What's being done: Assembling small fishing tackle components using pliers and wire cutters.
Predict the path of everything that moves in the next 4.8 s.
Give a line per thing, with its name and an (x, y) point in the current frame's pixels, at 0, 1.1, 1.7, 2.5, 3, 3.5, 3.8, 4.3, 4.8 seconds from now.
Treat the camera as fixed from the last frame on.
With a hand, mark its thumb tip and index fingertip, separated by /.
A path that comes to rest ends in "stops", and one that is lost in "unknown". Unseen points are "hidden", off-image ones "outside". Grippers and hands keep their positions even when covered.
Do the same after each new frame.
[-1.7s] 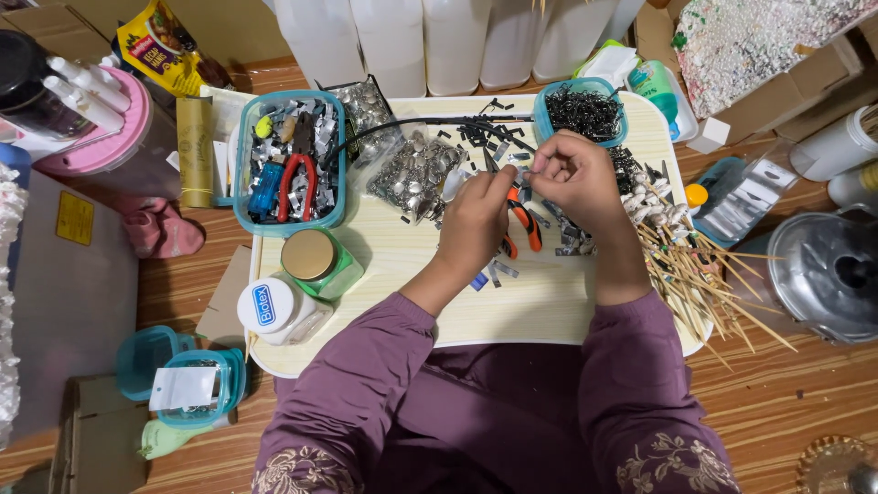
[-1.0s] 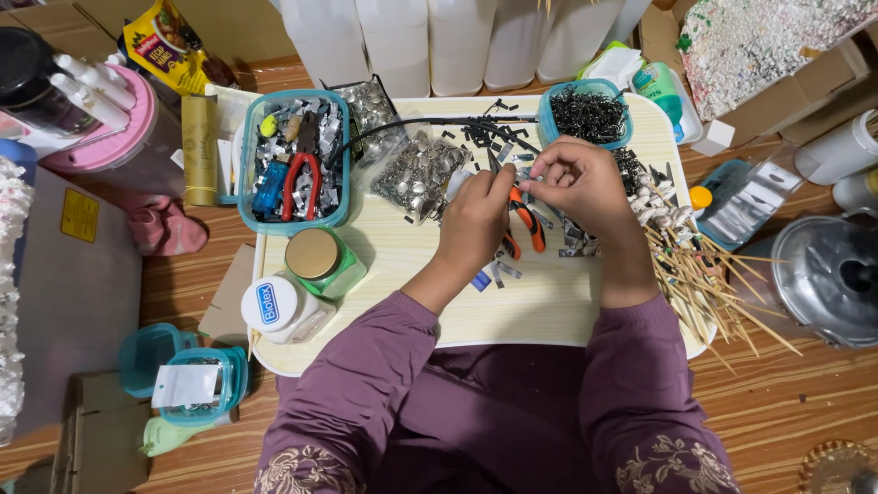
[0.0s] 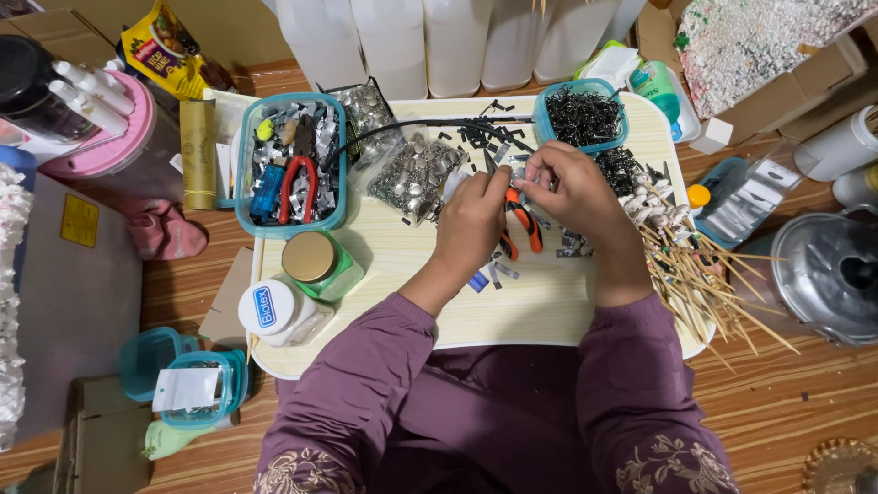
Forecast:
small silver foil tackle piece: (517, 176) (508, 163) (501, 166) (498, 169) (498, 171) (498, 177) stops
left hand: (494, 186)/(508, 165) (502, 162)/(502, 155) (492, 162)/(493, 160) (491, 164)/(492, 157) (490, 164)/(491, 158) (491, 168)/(490, 165) (502, 180)/(501, 174) (495, 171)/(494, 168) (501, 176)/(500, 169)
right hand: (527, 185)/(530, 182) (522, 176)/(517, 156) (511, 170)/(507, 167) (504, 184)/(504, 166) (505, 177)/(504, 161) (506, 183)/(507, 177) (511, 186)/(502, 184) (506, 178)/(498, 180) (514, 187)/(503, 188)

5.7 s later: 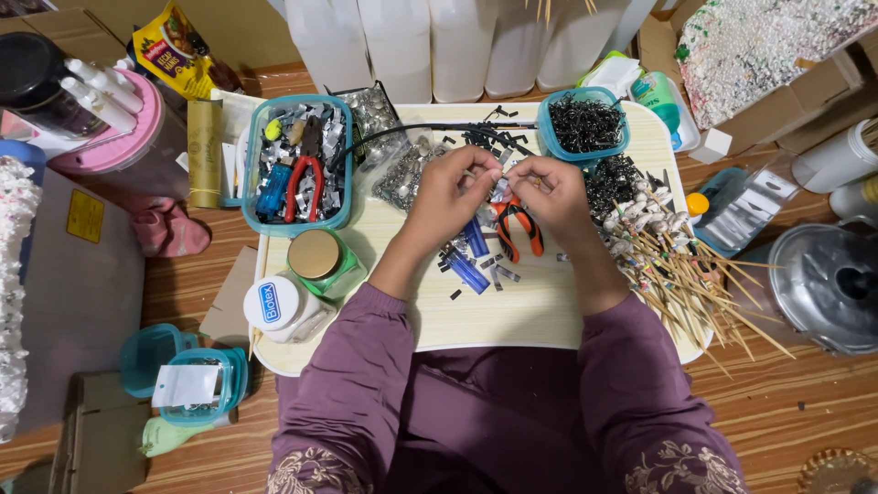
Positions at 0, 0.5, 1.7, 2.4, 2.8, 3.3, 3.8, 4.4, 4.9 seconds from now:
small white glue bottle: hidden hidden hidden (454, 180) (454, 167) (464, 150) (479, 173) stops
left hand: (499, 174)/(499, 169) (492, 169)/(494, 161) (485, 163)/(488, 157) (459, 197)/(451, 166) (465, 179)/(447, 174) (478, 155)/(467, 144) (488, 182)/(471, 178) stops
right hand: (513, 185)/(500, 180) (515, 183)/(511, 190) (513, 175)/(507, 181) (518, 163)/(512, 167) (513, 164)/(507, 167) stops

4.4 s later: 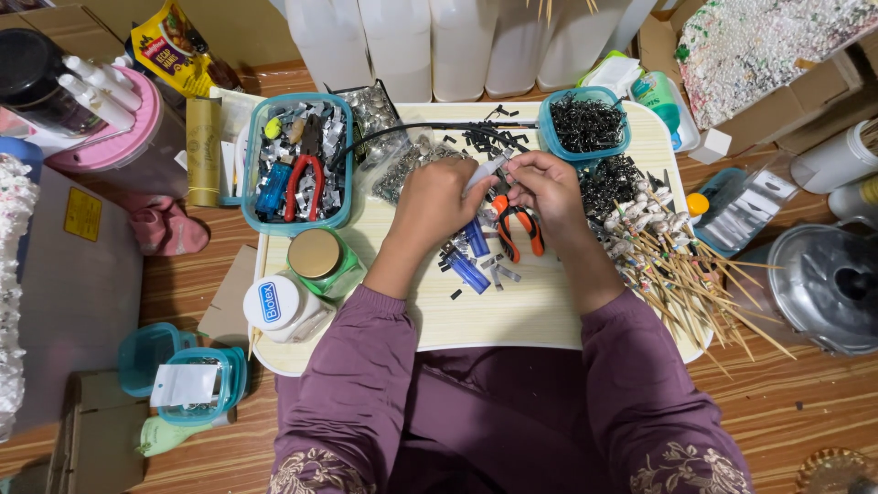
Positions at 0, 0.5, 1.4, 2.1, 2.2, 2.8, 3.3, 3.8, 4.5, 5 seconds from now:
small white glue bottle: (480, 174) (481, 175) (480, 174) (461, 170) (462, 173) hidden hidden hidden hidden hidden
left hand: (488, 186)/(472, 182) (487, 186)/(474, 180) (488, 185)/(475, 176) (463, 185)/(456, 169) (463, 186)/(457, 171) (486, 170)/(490, 164) (480, 165)/(484, 165) (487, 163)/(483, 165) (501, 181)/(500, 186) (483, 156)/(480, 165)
right hand: (511, 167)/(509, 165) (512, 168)/(508, 166) (511, 169)/(507, 166) (515, 165)/(509, 165) (514, 165)/(510, 164) (515, 170)/(510, 172) (508, 170)/(502, 172) (511, 174)/(504, 172) (512, 177)/(508, 173) (505, 184)/(493, 171)

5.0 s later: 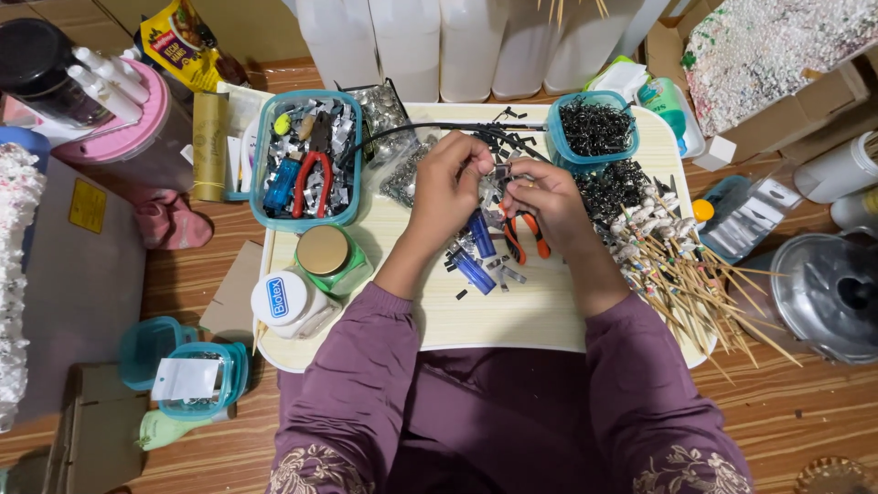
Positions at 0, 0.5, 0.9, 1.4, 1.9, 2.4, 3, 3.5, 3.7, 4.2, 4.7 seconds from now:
left hand: (493, 158)/(490, 167) (496, 163)/(491, 170) (500, 171)/(496, 177) (510, 182)/(508, 186) (502, 170)/(498, 176) (501, 165)/(500, 172) (511, 172)/(503, 176) (509, 174)/(503, 180) (507, 172)/(501, 179) (501, 163)/(495, 172) (506, 169)/(499, 178)
right hand: (513, 187)/(502, 174) (510, 176)/(511, 171) (514, 176)/(510, 176) (521, 183)/(521, 181) (525, 179)/(506, 163) (516, 186)/(509, 176) (517, 190)/(514, 182) (521, 194)/(513, 182) (515, 189)/(511, 186) (538, 178)/(530, 166) (516, 179)/(516, 179)

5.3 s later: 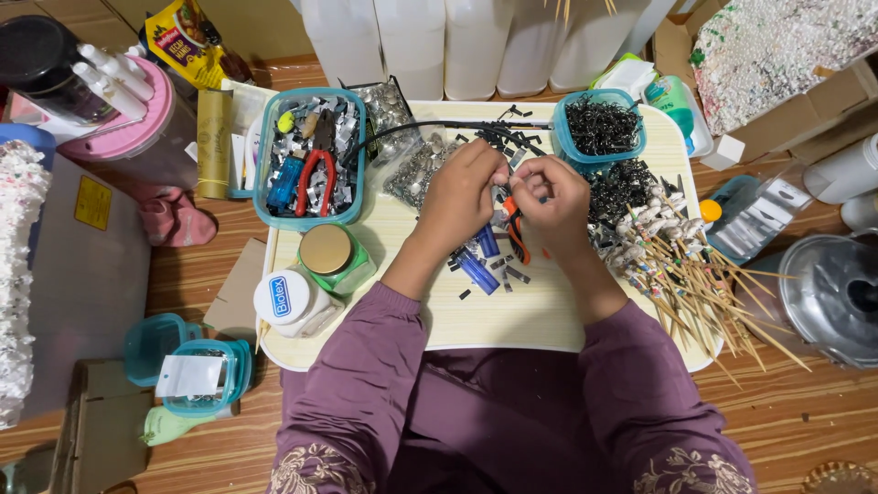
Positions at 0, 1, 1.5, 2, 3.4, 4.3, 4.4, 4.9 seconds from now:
right hand: (518, 181)/(517, 178) (510, 175)/(510, 169) (511, 180)/(511, 176) (504, 202)/(512, 192) (505, 178)/(509, 165) (512, 173)/(508, 162) stops

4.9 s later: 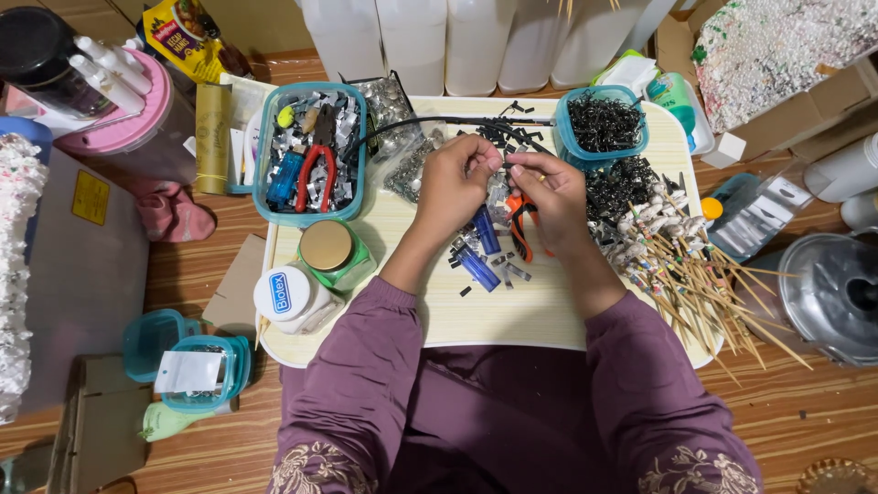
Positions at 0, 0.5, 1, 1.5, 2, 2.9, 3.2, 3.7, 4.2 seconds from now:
small silver foil tackle piece: (505, 163) (501, 161) (492, 150) (489, 149) (499, 146) (520, 167) stops
blue lighter: (486, 232) (486, 232) (483, 227) (508, 208) (521, 175) (524, 194) stops
left hand: (500, 161)/(496, 164) (498, 157)/(495, 159) (492, 147)/(489, 151) (484, 138)/(485, 145) (490, 144)/(489, 147) (510, 158)/(509, 162) stops
right hand: (514, 169)/(510, 159) (525, 161)/(517, 138) (480, 230)/(504, 225) (508, 194)/(498, 207) (525, 164)/(511, 154) (538, 167)/(511, 201) stops

